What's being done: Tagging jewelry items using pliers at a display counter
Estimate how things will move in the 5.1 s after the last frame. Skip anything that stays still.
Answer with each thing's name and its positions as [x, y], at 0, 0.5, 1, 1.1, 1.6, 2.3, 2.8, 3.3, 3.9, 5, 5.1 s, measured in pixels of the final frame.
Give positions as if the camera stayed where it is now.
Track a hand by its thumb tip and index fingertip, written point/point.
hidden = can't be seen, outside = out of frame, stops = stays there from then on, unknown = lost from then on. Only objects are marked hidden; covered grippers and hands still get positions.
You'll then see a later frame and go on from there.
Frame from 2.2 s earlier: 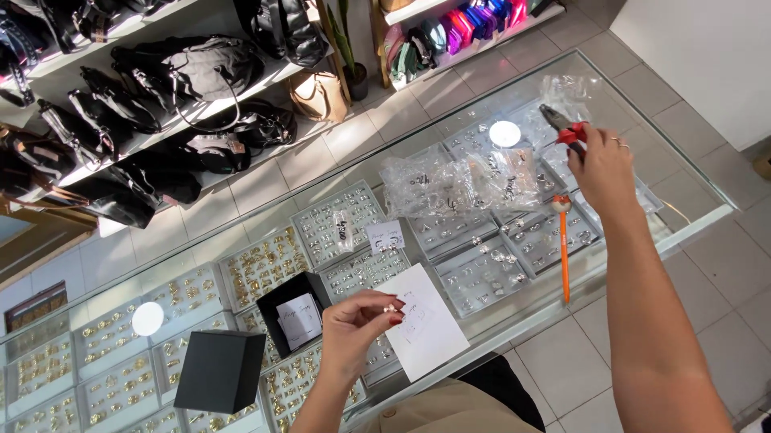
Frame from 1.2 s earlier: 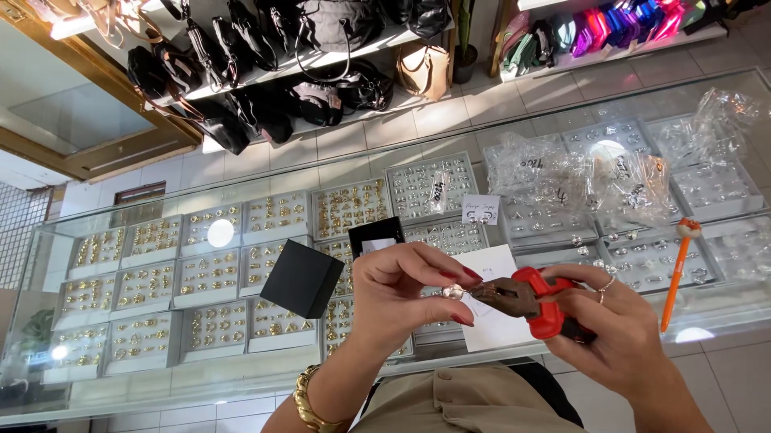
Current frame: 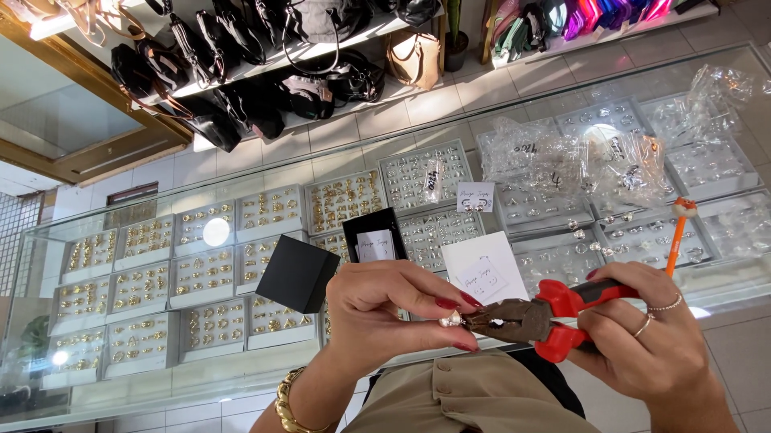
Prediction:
red-handled pliers: [552, 320] [536, 345] [539, 404] [547, 413] [654, 295] [739, 302] [698, 290] [529, 259] [520, 262] [528, 381] [534, 372]
silver ball earring: [451, 319] hidden hidden hidden hidden hidden hidden hidden hidden [484, 241] [484, 241]
silver ball earring: hidden hidden hidden hidden hidden hidden [596, 228] [435, 231] [435, 251] [440, 386] [447, 380]
left hand: [474, 350]/[448, 318] [459, 351]/[435, 335] [463, 421]/[425, 404] [456, 420]/[416, 414] [481, 264]/[484, 260] [546, 261]/[544, 228] [595, 242]/[598, 230] [443, 243]/[440, 226] [441, 263]/[443, 251] [436, 391]/[428, 388] [442, 378]/[438, 377]
right hand: [552, 330]/[591, 326] [554, 357]/[605, 364] [576, 408]/[603, 419] [578, 429]/[613, 427] [650, 322]/[670, 330] [698, 320]/[694, 312] [663, 318]/[647, 305] [534, 284]/[545, 281] [533, 277]/[552, 274] [560, 390]/[584, 400] [555, 402]/[579, 390]

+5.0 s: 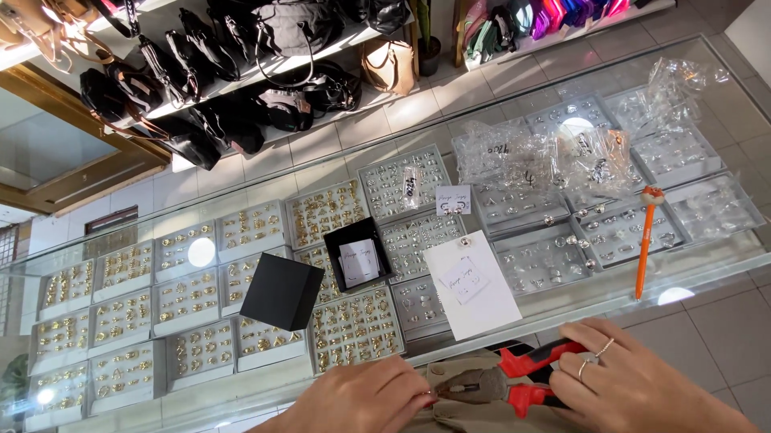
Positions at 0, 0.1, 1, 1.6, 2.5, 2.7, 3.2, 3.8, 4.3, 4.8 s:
red-handled pliers: [516, 379] [521, 369] [540, 252] [551, 251] stops
silver ball earring: [430, 392] [437, 385] [464, 266] [491, 294] [478, 271] [478, 274] [482, 276] [496, 282] [513, 314] [511, 332]
small white earring card: [464, 281] [464, 281] [464, 281] [456, 274] [467, 261] [467, 262] [471, 264] [482, 274] [520, 328] [518, 345]
left hand: [427, 397]/[419, 395] [431, 384]/[427, 383] [468, 274]/[458, 269] [494, 300]/[491, 281] [460, 263]/[455, 267] [460, 265]/[454, 269] [465, 271]/[460, 277] [482, 291]/[479, 294] [502, 320]/[506, 273] [510, 325]/[518, 306]
right hand: [550, 384]/[573, 392] [546, 396]/[567, 382] [533, 272]/[546, 267] [497, 298]/[484, 289] [491, 282]/[495, 267] [494, 280]/[494, 274] [497, 288]/[495, 277] [501, 286]/[506, 285] [513, 319]/[533, 319] [525, 326]/[530, 335]

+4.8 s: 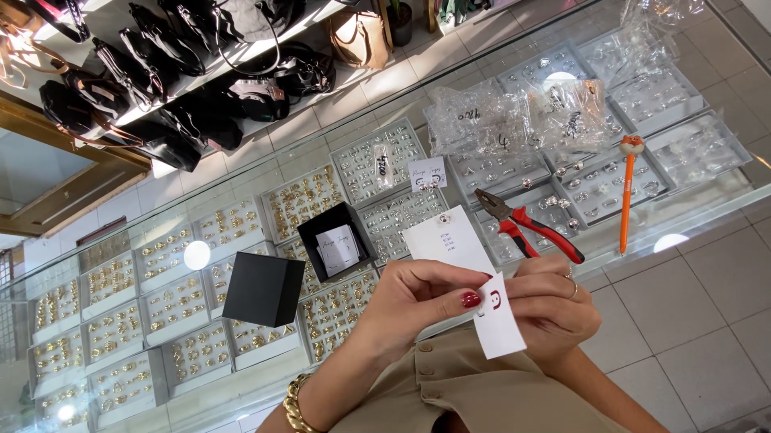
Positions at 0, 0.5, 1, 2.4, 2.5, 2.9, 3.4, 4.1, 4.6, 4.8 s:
silver ball earring: [445, 218] [445, 218] [445, 218] [447, 237] [444, 239] [455, 241] [462, 244] stops
silver ball earring: [478, 308] [477, 302] [475, 311] [422, 239] [430, 241] [431, 250] [442, 261] [454, 262] stops
small white earring card: [498, 316] [502, 306] [499, 315] [425, 214] [431, 220] [430, 226] [436, 238] [447, 249] stops
left hand: [475, 302]/[484, 280] [470, 289]/[475, 283] [469, 293]/[473, 292] [408, 235]/[417, 214] [433, 247]/[435, 222] [417, 241]/[414, 214] [431, 252]/[428, 226] [446, 265]/[449, 240] [451, 265]/[452, 242] [452, 266]/[452, 247]
right hand: [492, 300]/[499, 309] [509, 300]/[503, 294] [506, 316]/[504, 300] [448, 247]/[447, 227] [448, 252]/[449, 229] [451, 256]/[456, 232] [460, 248]/[462, 250] [460, 249]/[470, 240] stops

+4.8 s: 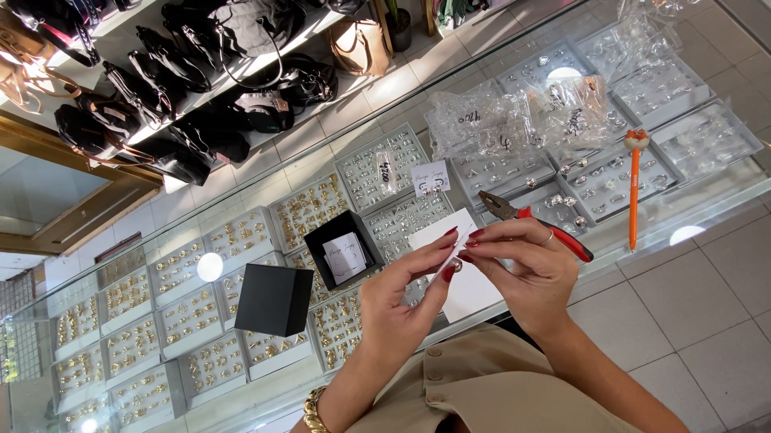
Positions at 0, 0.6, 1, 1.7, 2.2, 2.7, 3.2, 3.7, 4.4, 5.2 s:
silver ball earring: [462, 254] [468, 267] [472, 276] [463, 261] [458, 253] [465, 263] [469, 269] [469, 275] [477, 283] [474, 286]
silver ball earring: [457, 266] [461, 279] [456, 302] [453, 285] [451, 275] [463, 281] [467, 292] [465, 297] hidden hidden
small white earring card: [449, 255] [471, 282] [476, 306] [460, 274] [462, 273] [476, 282] [480, 289] [477, 296] [480, 301] [477, 304]
left hand: [454, 270]/[453, 252] [462, 333]/[446, 248] [463, 282]/[435, 228] [452, 261]/[419, 217] [454, 254]/[429, 222] [451, 269]/[452, 257] [460, 278]/[459, 272] [462, 285]/[458, 281] [467, 294]/[464, 292] [473, 294]/[463, 293]
right hand: [462, 253]/[473, 246] [486, 257]/[493, 264] [478, 287]/[495, 289] [467, 260]/[477, 256] [463, 259]/[475, 242] [471, 270]/[482, 256] [473, 277]/[483, 268] [471, 288]/[483, 279] [477, 286]/[487, 287] [472, 289]/[488, 290]

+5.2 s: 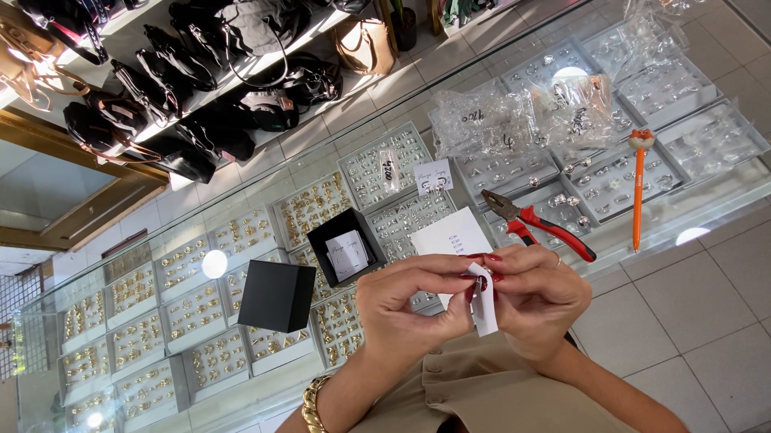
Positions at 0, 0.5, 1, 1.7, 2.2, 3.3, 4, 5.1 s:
silver ball earring: [481, 280] [480, 257] [480, 238] [470, 230] [469, 228] [460, 228] [475, 238] hidden
small white earring card: [483, 300] [465, 287] [488, 257] [480, 246] [477, 243] [471, 241] [483, 257] [547, 293]
left hand: [479, 288]/[469, 288] [429, 293]/[416, 273] [442, 276]/[443, 242] [441, 259]/[446, 237] [441, 254]/[447, 231] [447, 240]/[452, 222] [461, 247]/[467, 220] [540, 271]/[535, 245]

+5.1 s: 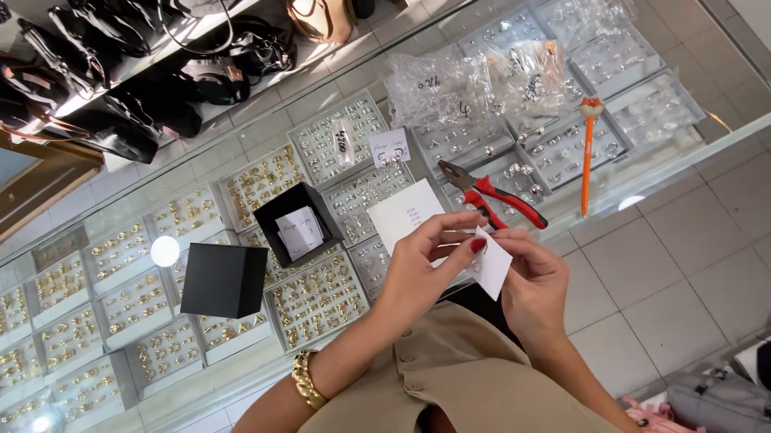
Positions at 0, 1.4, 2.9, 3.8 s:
small white earring card: [489, 263] [407, 281] [391, 253] [410, 253]
left hand: [480, 242]/[477, 215] [406, 287]/[414, 294] [394, 270]/[400, 259] [412, 264]/[417, 255]
right hand: [482, 258]/[490, 243] [415, 300]/[420, 296] [418, 269]/[417, 275] [435, 266]/[431, 245]

